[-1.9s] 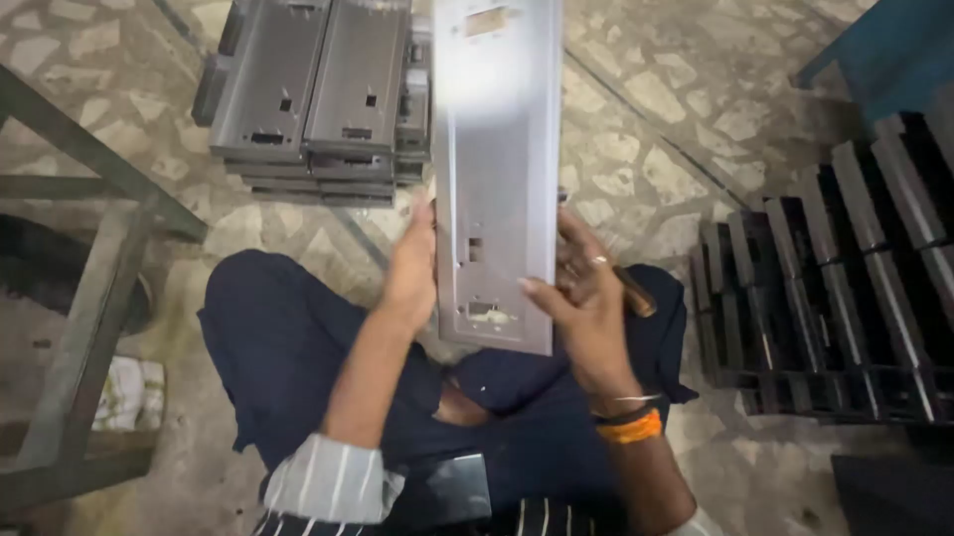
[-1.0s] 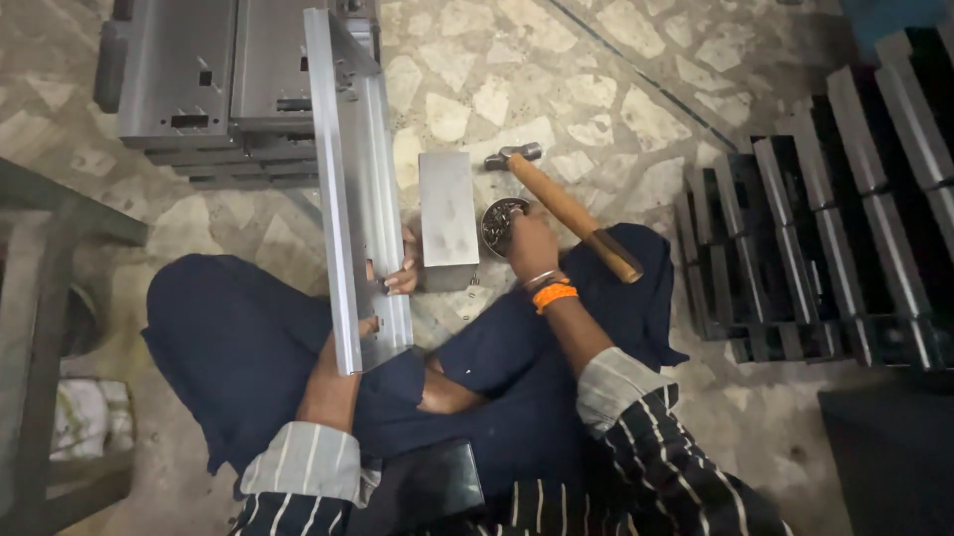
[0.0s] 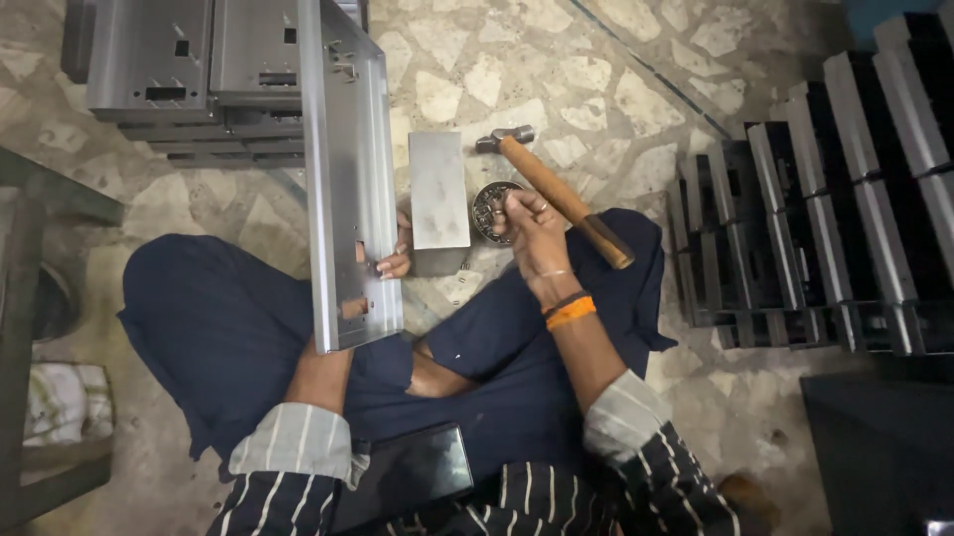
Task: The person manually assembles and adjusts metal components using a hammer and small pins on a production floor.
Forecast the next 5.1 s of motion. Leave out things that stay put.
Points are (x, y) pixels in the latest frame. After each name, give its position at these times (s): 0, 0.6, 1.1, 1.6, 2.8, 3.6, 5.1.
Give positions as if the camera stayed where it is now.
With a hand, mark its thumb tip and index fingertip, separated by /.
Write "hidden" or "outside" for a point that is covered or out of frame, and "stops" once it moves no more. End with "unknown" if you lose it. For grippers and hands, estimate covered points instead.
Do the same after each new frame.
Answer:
long grey sheet-metal panel with cutouts: (350, 167) (359, 167) (354, 164) (356, 163) (378, 160) (449, 120) (447, 111)
left hand: (359, 229)/(400, 226) (365, 228)/(406, 223) (356, 224)/(404, 220) (359, 228)/(405, 219) (360, 189)/(407, 211) (427, 144)/(422, 131) (433, 132)/(425, 119)
right hand: (512, 201)/(507, 198) (433, 226)/(434, 218) (492, 226)/(495, 205) (472, 227)/(476, 228) (491, 249)/(489, 244) (495, 249)/(505, 214) (485, 242)/(499, 194)

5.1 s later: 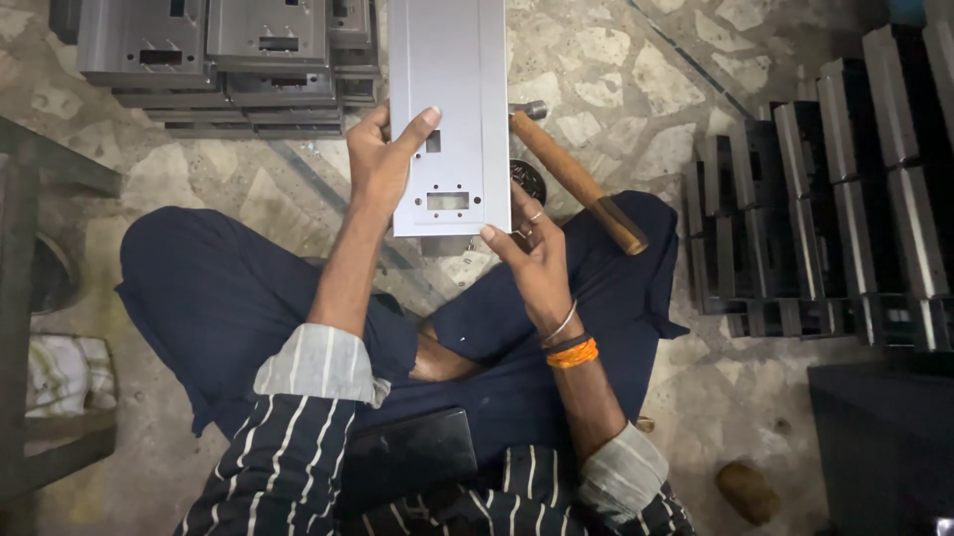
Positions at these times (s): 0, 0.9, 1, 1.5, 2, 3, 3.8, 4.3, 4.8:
wooden-handled hammer: (566, 171) (566, 171) (566, 171) (566, 171) (566, 171) (572, 248) (753, 172) (586, 204) (539, 234)
left hand: (433, 114)/(426, 100) (437, 121)/(429, 109) (437, 120)/(429, 104) (437, 121)/(430, 111) (438, 130)/(427, 122) (436, 129)/(428, 116) stops
right hand: (484, 232)/(502, 182) (486, 236)/(502, 187) (487, 235)/(503, 188) (491, 232)/(503, 191) (502, 224)/(506, 196) (550, 259)/(558, 261) (676, 257)/(680, 239) (553, 249)/(575, 228) (513, 280)/(534, 277)

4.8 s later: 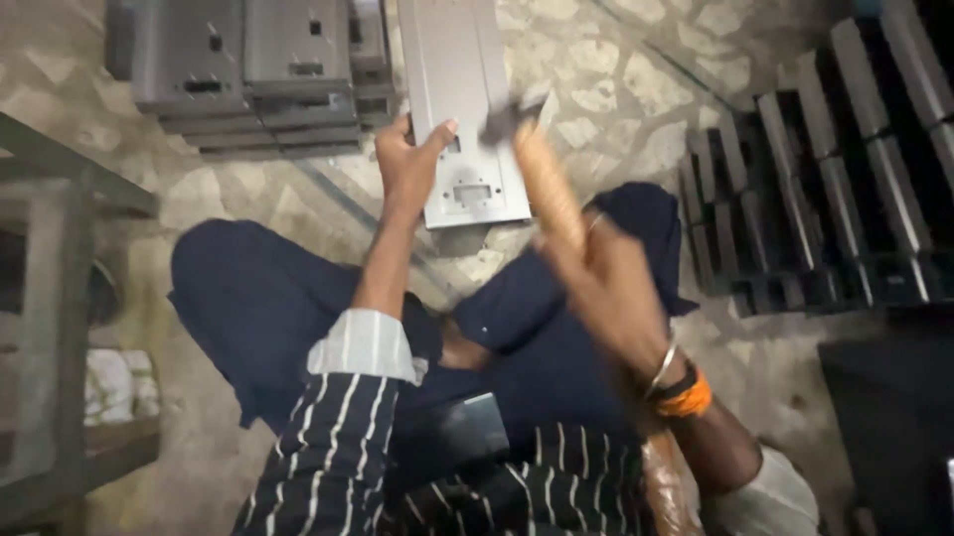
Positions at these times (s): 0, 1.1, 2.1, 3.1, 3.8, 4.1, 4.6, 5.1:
long grey sheet-metal panel with cutouts: (462, 97) (463, 101) (464, 102) (369, 143) (386, 148) (389, 141) stops
wooden-handled hammer: (555, 201) (516, 240) (571, 165) stops
left hand: (452, 126)/(443, 117) (455, 134)/(449, 129) (456, 135)/(448, 126) (374, 201)/(424, 180) (381, 210)/(423, 202) (387, 198)/(430, 199) stops
right hand: (534, 244)/(552, 244) (516, 275)/(549, 280) (524, 149)/(515, 153) (526, 190)/(525, 180) (528, 200)/(527, 202) (523, 191)/(519, 182) (487, 196)/(485, 188) (482, 206)/(473, 194)

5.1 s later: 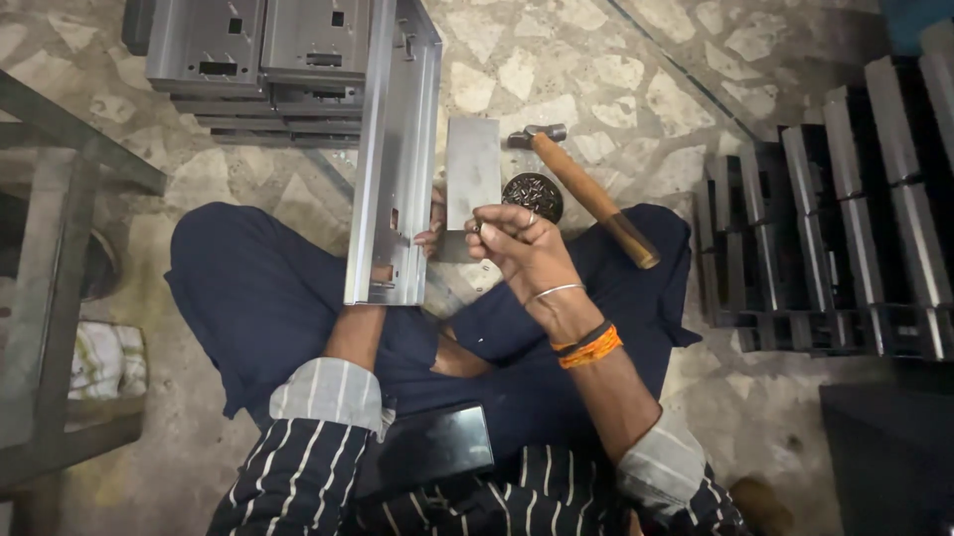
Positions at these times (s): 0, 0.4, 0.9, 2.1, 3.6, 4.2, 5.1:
long grey sheet-metal panel with cutouts: (395, 146) (398, 150) (402, 150) (404, 146) (479, 118) stops
left hand: (390, 206)/(438, 207) (390, 199)/(439, 199) (389, 203)/(435, 201) (394, 204)/(439, 202) (461, 132)/(441, 149) stops
right hand: (487, 230)/(480, 215) (487, 233)/(482, 220) (467, 222)/(464, 214) (489, 223)/(501, 196) (503, 231)/(511, 203) stops

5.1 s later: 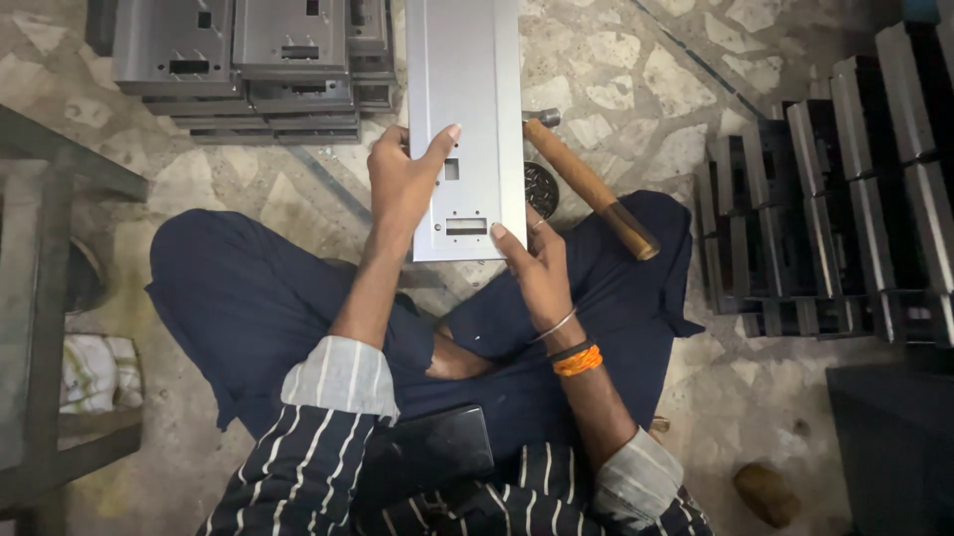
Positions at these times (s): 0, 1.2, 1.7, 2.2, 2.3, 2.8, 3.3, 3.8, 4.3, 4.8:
wooden-handled hammer: (581, 177) (596, 220) (536, 265) (531, 265) (534, 257) (511, 267) (546, 257) (529, 262) (552, 263) (674, 237)
right hand: (497, 230)/(501, 202) (567, 243)/(581, 241) (533, 291)/(554, 282) (525, 294)/(556, 293) (525, 294)/(553, 290) (510, 298)/(539, 291) (534, 285)/(551, 278) (536, 288)/(559, 272) (539, 292)/(561, 277) (600, 284)/(612, 255)

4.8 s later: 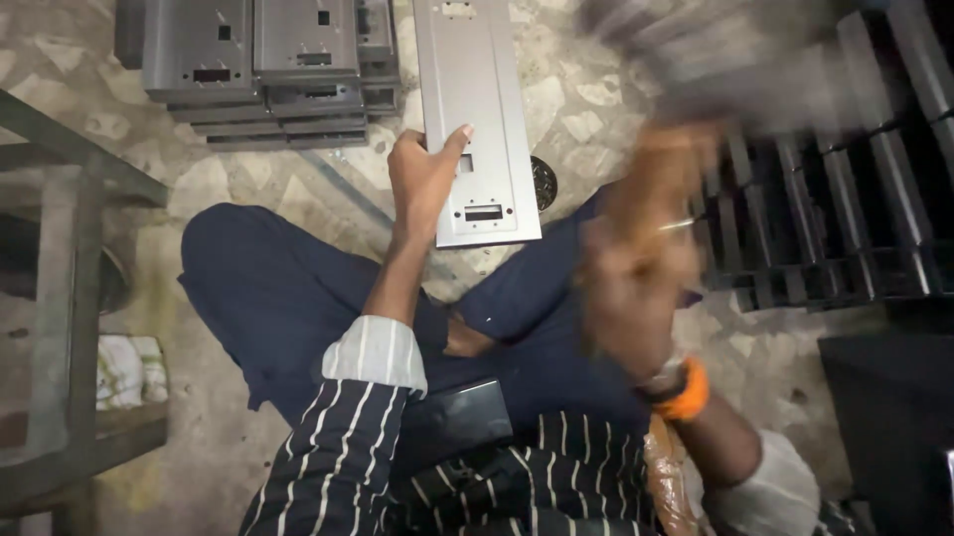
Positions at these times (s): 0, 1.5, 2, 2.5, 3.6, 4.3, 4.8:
long grey sheet-metal panel with cutouts: (475, 113) (462, 105) (468, 113) (387, 129) (378, 137) stops
wooden-handled hammer: (663, 186) (551, 151) (573, 135) stops
left hand: (466, 130)/(443, 146) (455, 124)/(432, 139) (453, 132)/(438, 151) (385, 189)/(424, 184) (381, 202)/(421, 193) (376, 196)/(420, 189) (382, 204)/(423, 189)
right hand: (599, 247)/(608, 223) (561, 176)/(563, 153) (518, 155)/(514, 158) (519, 121)/(514, 113) (520, 199)/(511, 191) (518, 223)/(523, 212) (465, 203)/(465, 191)

